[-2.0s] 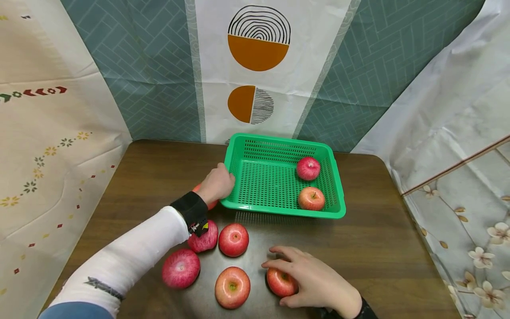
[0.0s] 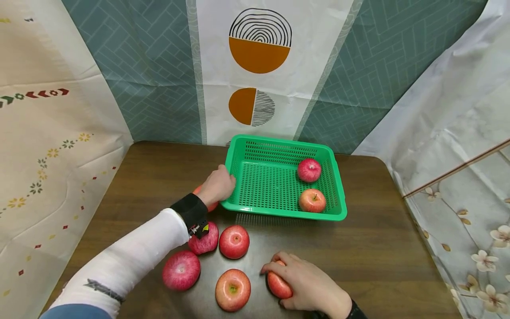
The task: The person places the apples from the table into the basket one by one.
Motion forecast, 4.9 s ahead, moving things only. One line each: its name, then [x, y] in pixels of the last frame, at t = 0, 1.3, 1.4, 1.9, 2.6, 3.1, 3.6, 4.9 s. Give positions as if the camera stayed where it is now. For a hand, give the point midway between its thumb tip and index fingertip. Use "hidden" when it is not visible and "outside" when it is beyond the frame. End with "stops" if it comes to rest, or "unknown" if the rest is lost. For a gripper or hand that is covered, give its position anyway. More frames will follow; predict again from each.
red-orange apple: [281, 282] [296, 222] [298, 214] [300, 192] [299, 175] [295, 176] [292, 179] [293, 184]
right hand: [270, 288] [282, 228] [283, 220] [287, 197] [291, 178] [287, 179] [283, 182] [284, 189]

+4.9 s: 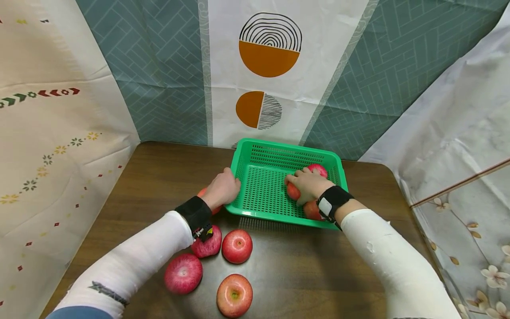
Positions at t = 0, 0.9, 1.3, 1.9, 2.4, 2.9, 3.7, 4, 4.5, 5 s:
left hand: [231, 178] [231, 177] [231, 177] [231, 177] [232, 177] [232, 178] [231, 175] [224, 168] [206, 172] [206, 201]
right hand: [289, 194] [291, 182] [324, 179] [346, 201] [342, 205] stops

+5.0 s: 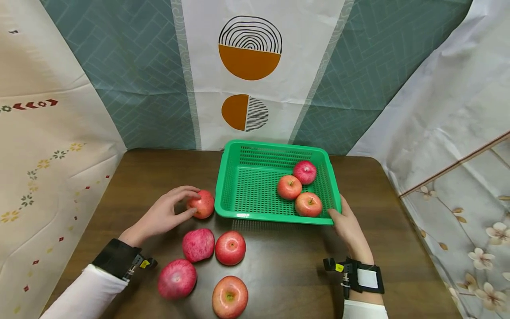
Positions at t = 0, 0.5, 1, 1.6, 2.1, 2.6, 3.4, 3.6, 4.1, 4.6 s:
red-orange apple: [201, 204] [201, 199] [204, 196] [204, 198] [204, 196] [199, 185] [211, 165] [222, 163] [248, 164] [261, 167]
left hand: [195, 206] [201, 203] [206, 198] [209, 199] [209, 197] [202, 183] [215, 163] [227, 161] [253, 164] [266, 168]

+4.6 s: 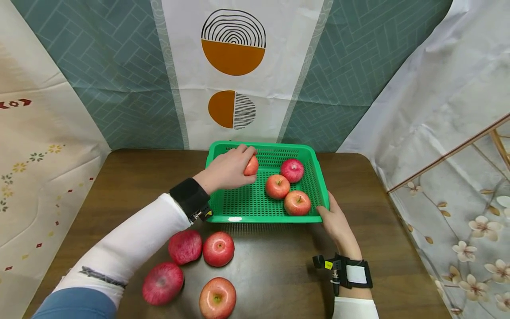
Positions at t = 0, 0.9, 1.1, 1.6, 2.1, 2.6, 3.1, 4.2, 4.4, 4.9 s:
red-orange apple: [248, 165] [258, 168] [258, 169] [259, 171] stops
left hand: [253, 166] [262, 173] [263, 173] stops

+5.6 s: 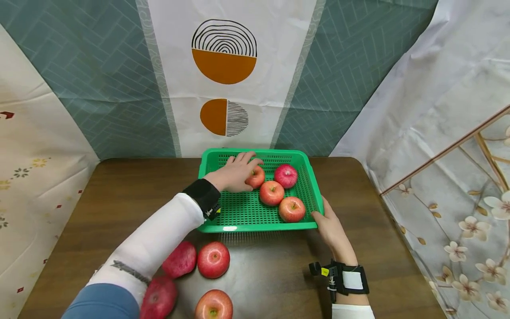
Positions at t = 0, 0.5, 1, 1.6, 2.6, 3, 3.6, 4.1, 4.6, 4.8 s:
dark pinkish-red apple: [179, 259] [179, 259] [179, 259] [179, 259] [179, 259] [175, 253] [175, 252] [173, 248] [173, 245] [171, 242]
left hand: [256, 177] [241, 172] [217, 183] [180, 201] [185, 236] [187, 241] [186, 244] [184, 245] [182, 241] [182, 240]

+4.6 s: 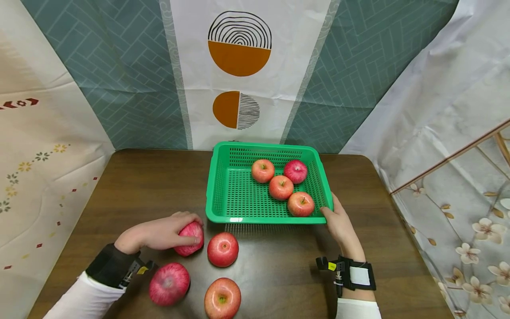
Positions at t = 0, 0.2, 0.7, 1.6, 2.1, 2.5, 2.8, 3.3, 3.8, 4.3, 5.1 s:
dark pinkish-red apple: [188, 238] [187, 236] [186, 228] [189, 194] [193, 191] [207, 184] [226, 190] [254, 200] [266, 199] [270, 203] [272, 205]
left hand: [198, 234] [198, 234] [196, 228] [197, 196] [198, 191] [211, 184] [231, 191] [259, 204] [270, 203] [274, 208] [281, 210]

